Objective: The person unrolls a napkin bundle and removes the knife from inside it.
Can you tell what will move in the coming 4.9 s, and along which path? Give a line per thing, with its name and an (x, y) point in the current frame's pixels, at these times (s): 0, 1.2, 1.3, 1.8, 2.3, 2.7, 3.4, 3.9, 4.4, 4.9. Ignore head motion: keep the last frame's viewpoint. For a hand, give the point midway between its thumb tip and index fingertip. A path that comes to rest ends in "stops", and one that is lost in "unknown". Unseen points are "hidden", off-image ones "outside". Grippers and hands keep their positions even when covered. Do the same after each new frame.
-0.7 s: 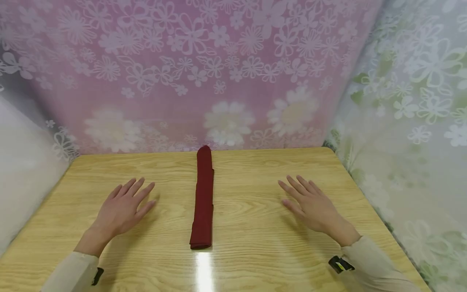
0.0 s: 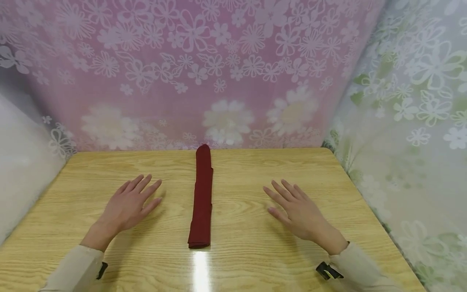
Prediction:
left hand: (165, 192) (176, 190) (176, 190) (180, 191) (184, 192) unknown

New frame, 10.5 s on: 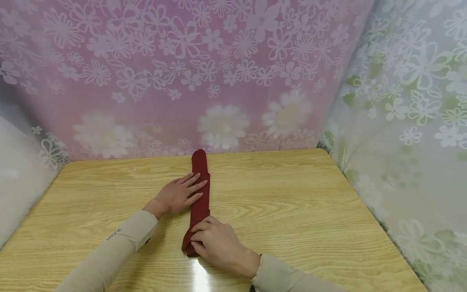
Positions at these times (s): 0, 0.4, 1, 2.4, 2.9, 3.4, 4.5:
dark red cloth napkin: (200, 205) (200, 206) (200, 207) (203, 212) stops
right hand: (196, 242) (200, 240) (206, 238) (234, 232) (242, 235) (246, 239) (242, 235)

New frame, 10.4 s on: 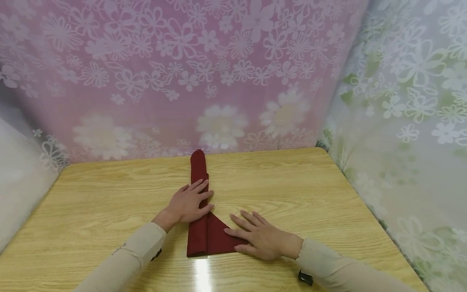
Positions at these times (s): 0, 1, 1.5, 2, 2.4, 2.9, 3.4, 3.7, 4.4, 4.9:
left hand: (219, 198) (217, 199) (216, 200) (212, 201) (211, 201) (208, 200) (206, 200) (203, 200) stops

